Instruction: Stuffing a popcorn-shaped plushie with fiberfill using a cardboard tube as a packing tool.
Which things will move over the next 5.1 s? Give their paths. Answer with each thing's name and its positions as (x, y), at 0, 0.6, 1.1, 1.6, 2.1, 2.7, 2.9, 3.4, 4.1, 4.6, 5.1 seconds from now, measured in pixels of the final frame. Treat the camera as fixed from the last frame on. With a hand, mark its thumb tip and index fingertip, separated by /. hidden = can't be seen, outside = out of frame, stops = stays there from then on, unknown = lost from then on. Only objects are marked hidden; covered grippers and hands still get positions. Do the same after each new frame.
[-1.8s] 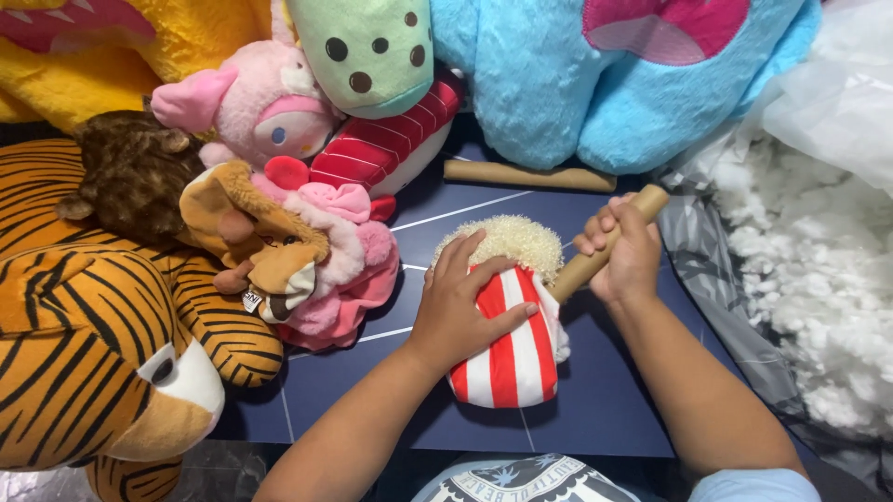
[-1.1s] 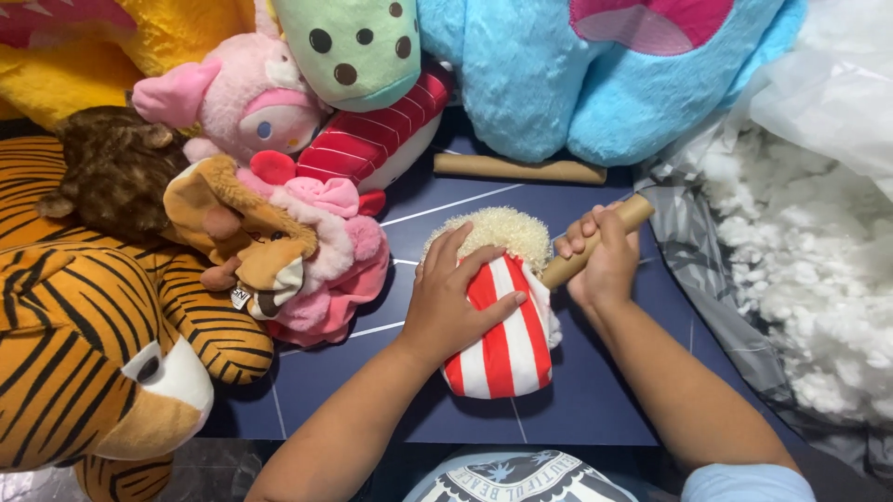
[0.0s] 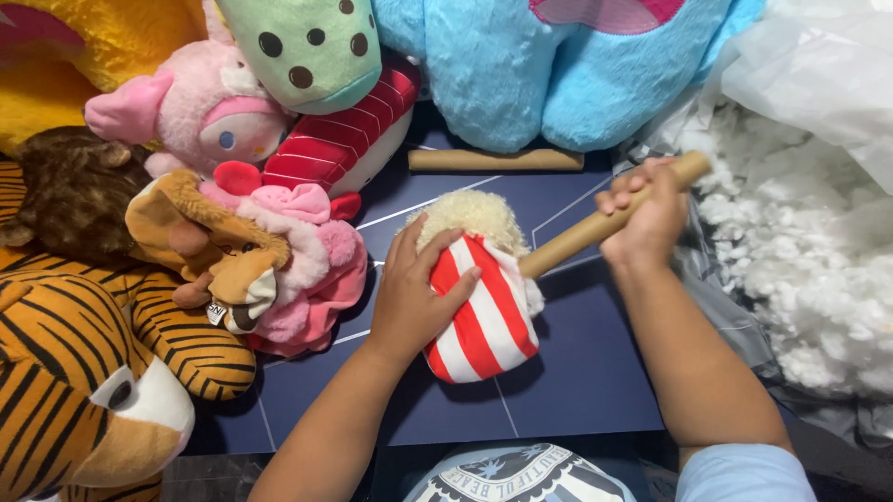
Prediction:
red and white striped popcorn plushie: (473, 290) (461, 275) (461, 274) (461, 283) (459, 288) (470, 296) (483, 308) (492, 313) (498, 311) (497, 310) (494, 304)
brown cardboard tube: (611, 216) (614, 226) (647, 216) (564, 245) (557, 241) (618, 226) (626, 227) (517, 170) (505, 170) (502, 169) (506, 159)
left hand: (476, 273)/(458, 230) (494, 298)/(447, 228) (494, 298)/(442, 227) (502, 301)/(451, 228) (500, 299)/(455, 229) (439, 246)/(421, 200) (448, 249)/(423, 212) (436, 214)/(427, 187) (442, 120)/(424, 103) (433, 121)/(409, 102) (464, 123)/(455, 102)
right hand: (648, 163)/(659, 165) (662, 172)/(673, 175) (702, 167)/(720, 172) (570, 207)/(588, 203) (560, 200)/(579, 201) (633, 188)/(656, 185) (642, 191)/(668, 181) (487, 186)/(473, 185) (486, 187)/(458, 148) (483, 190)/(464, 140) (478, 170)/(470, 138)

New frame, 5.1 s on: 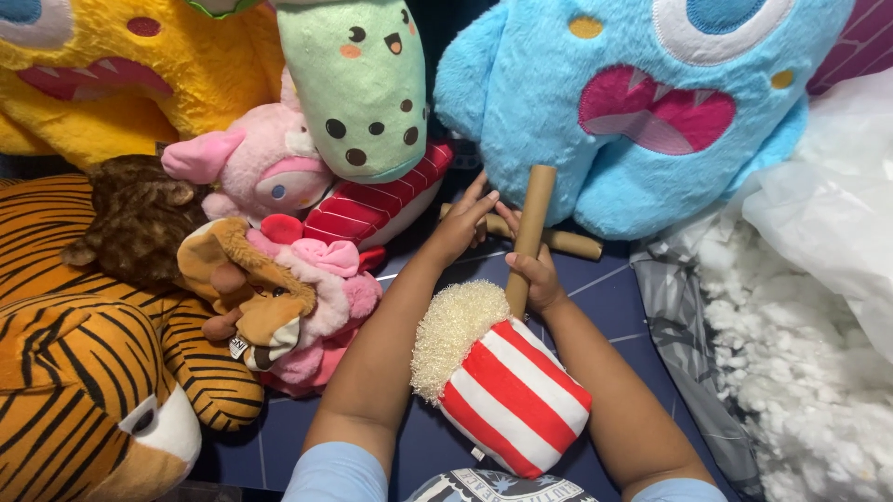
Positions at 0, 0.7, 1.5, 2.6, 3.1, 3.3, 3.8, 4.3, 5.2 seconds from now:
brown cardboard tube: (529, 243) (563, 244) (595, 267) stops
green bubble tea plushie: (356, 82) (356, 82) (356, 82) (356, 82) (361, 86) (366, 92) (427, 82) (426, 79) (442, 92)
left hand: (494, 195)/(488, 172) (499, 245)/(481, 207) (472, 92)/(453, 45) (427, 93)/(372, 50) (405, 137)/(286, 95) (397, 151)/(307, 121) (455, 141)/(357, 90) (446, 145)/(347, 77) (426, 156)/(371, 74)
right hand: (501, 249)/(498, 217) (540, 250)/(533, 222) (575, 277)/(565, 261) (567, 277)/(557, 263) stops

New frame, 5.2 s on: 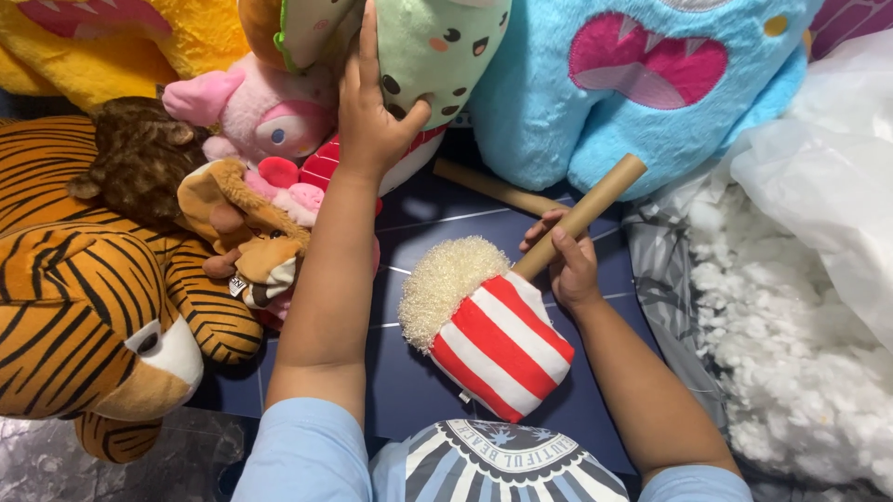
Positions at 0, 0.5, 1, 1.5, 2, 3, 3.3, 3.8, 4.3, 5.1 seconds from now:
red and white striped popcorn plushie: (486, 328) (484, 327) (485, 329) (487, 338) (486, 369) (476, 328) (474, 328) (474, 322) (500, 325) (501, 329)
brown cardboard tube: (579, 219) (576, 219) (578, 220) (579, 227) (545, 259) (591, 342) (541, 329) (556, 310) (622, 384) (642, 401)
left hand: (423, 103)/(367, 12) (470, 109)/(387, 39) (478, 134)/(392, 78) (483, 332)/(481, 267) (483, 367)/(479, 330) (478, 349)/(471, 354) (481, 353)/(473, 358) (483, 378)/(477, 341) (465, 362)/(456, 308) (465, 356)/(453, 316)
right hand: (555, 229)/(545, 219) (555, 229)/(545, 218) (555, 230)/(547, 220) (556, 236)/(551, 216) (520, 252)/(523, 256) (526, 338)/(555, 356) (490, 338)/(513, 348) (499, 320)/(518, 331) (724, 453)/(711, 430) (743, 457)/(750, 455)

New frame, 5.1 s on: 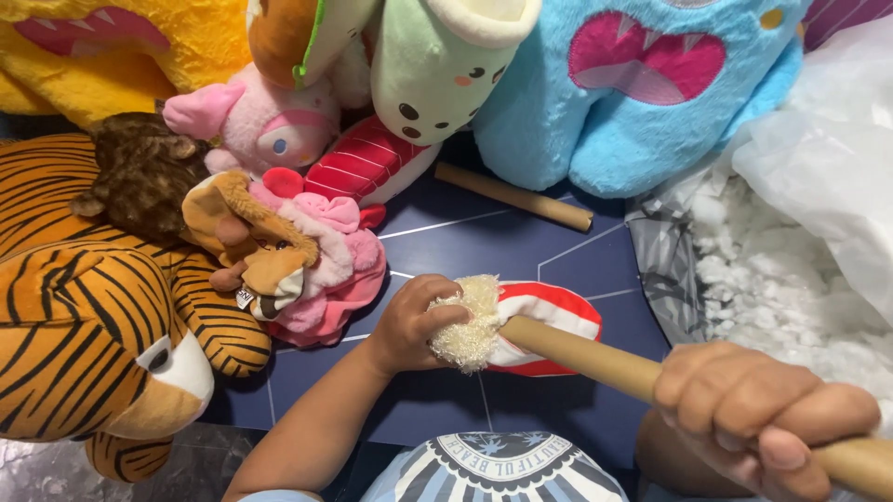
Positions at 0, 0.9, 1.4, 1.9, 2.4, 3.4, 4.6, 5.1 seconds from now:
red and white striped popcorn plushie: (513, 326) (510, 329) (504, 325) (503, 325) (505, 320) (505, 315) stops
brown cardboard tube: (670, 390) (644, 388) (608, 358) (592, 354) (585, 339) (641, 366) (648, 391) (658, 334)
left hand: (479, 355)/(465, 315) (470, 374)/(465, 323) (471, 370)/(465, 321) (470, 367)/(464, 317) (472, 359)/(464, 313) (471, 356)/(458, 314) (475, 339)/(459, 314) (469, 346)/(458, 309)
right hand: (778, 441)/(783, 439) (717, 446)/(727, 441) (602, 365)/(605, 371) (572, 355)/(590, 364) (556, 338)/(582, 346) (679, 400)/(694, 403) (645, 430)/(669, 463) (665, 334)/(681, 362)

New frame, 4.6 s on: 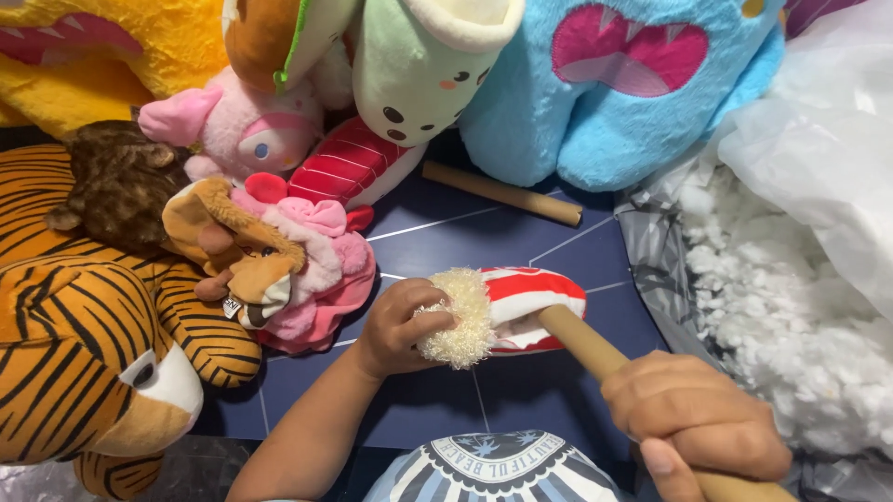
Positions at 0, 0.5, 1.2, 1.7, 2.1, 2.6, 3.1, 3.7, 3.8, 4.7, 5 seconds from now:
red and white striped popcorn plushie: (498, 314) (497, 316) (488, 301) (492, 299) (497, 303) (503, 310) (491, 308) (500, 309) (504, 304) (496, 307) (486, 298)
brown cardboard tube: (645, 402) (655, 344) (662, 309) (638, 269) (640, 269) (625, 311) (597, 296) (624, 295) (644, 288) (611, 300) (787, 319)
left hand: (470, 347)/(453, 323) (464, 355)/(451, 317) (451, 361)/(434, 243) (449, 340)/(438, 259) (455, 345)/(445, 265) (463, 345)/(455, 272) (459, 346)/(449, 282) (462, 348)/(453, 274) (466, 347)/(454, 269) (463, 347)/(454, 264) (448, 349)/(435, 257)
right hand: (643, 442)/(668, 473) (659, 341)/(677, 369) (727, 284)/(741, 288) (703, 229)/(715, 237) (694, 230)/(707, 242) (618, 288)/(639, 288) (604, 268)/(618, 274) (672, 255)/(681, 267) (719, 256)/(726, 269) (606, 268)/(620, 274) outside/(874, 338)

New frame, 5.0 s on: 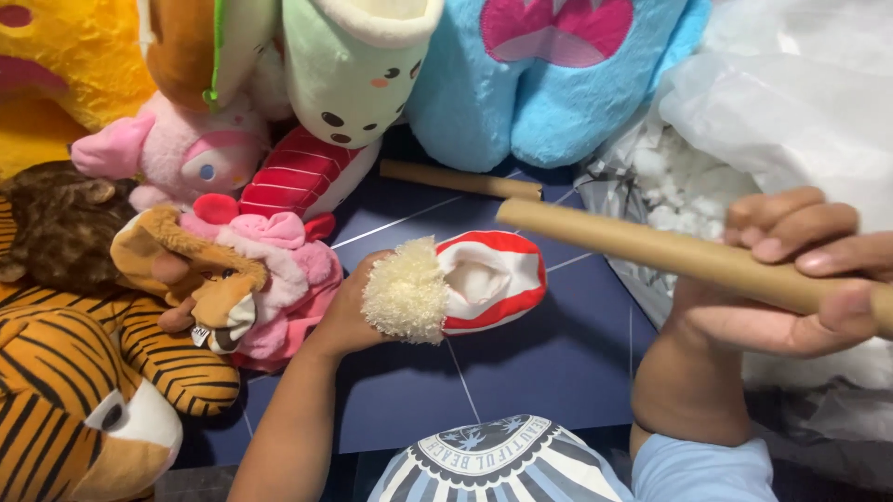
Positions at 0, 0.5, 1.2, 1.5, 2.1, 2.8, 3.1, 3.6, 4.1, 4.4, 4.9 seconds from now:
red and white striped popcorn plushie: (453, 286) (443, 286) (444, 288) (443, 287) (443, 285) (439, 283) (441, 283) (432, 283) (435, 281) stops
brown cardboard tube: (691, 258) (659, 265) (547, 267) stops
clump of white fiberfill: hidden hidden hidden hidden (656, 224) (566, 234) (588, 188) (529, 214) (452, 261) (445, 253) (435, 233)
left hand: (421, 342)/(398, 253) (407, 339)/(386, 258) (407, 345)/(387, 265) (409, 343)/(386, 263) (405, 340)/(384, 263) stops
right hand: (863, 300)/(803, 267) (716, 301)/(714, 283) (598, 289)/(565, 273) (632, 212)/(628, 183) (630, 241)/(613, 223) (561, 229)/(553, 192) (593, 173)/(612, 141) (550, 216)/(587, 241) (470, 303)/(452, 281) (439, 282)/(445, 287) (449, 302)/(441, 290)

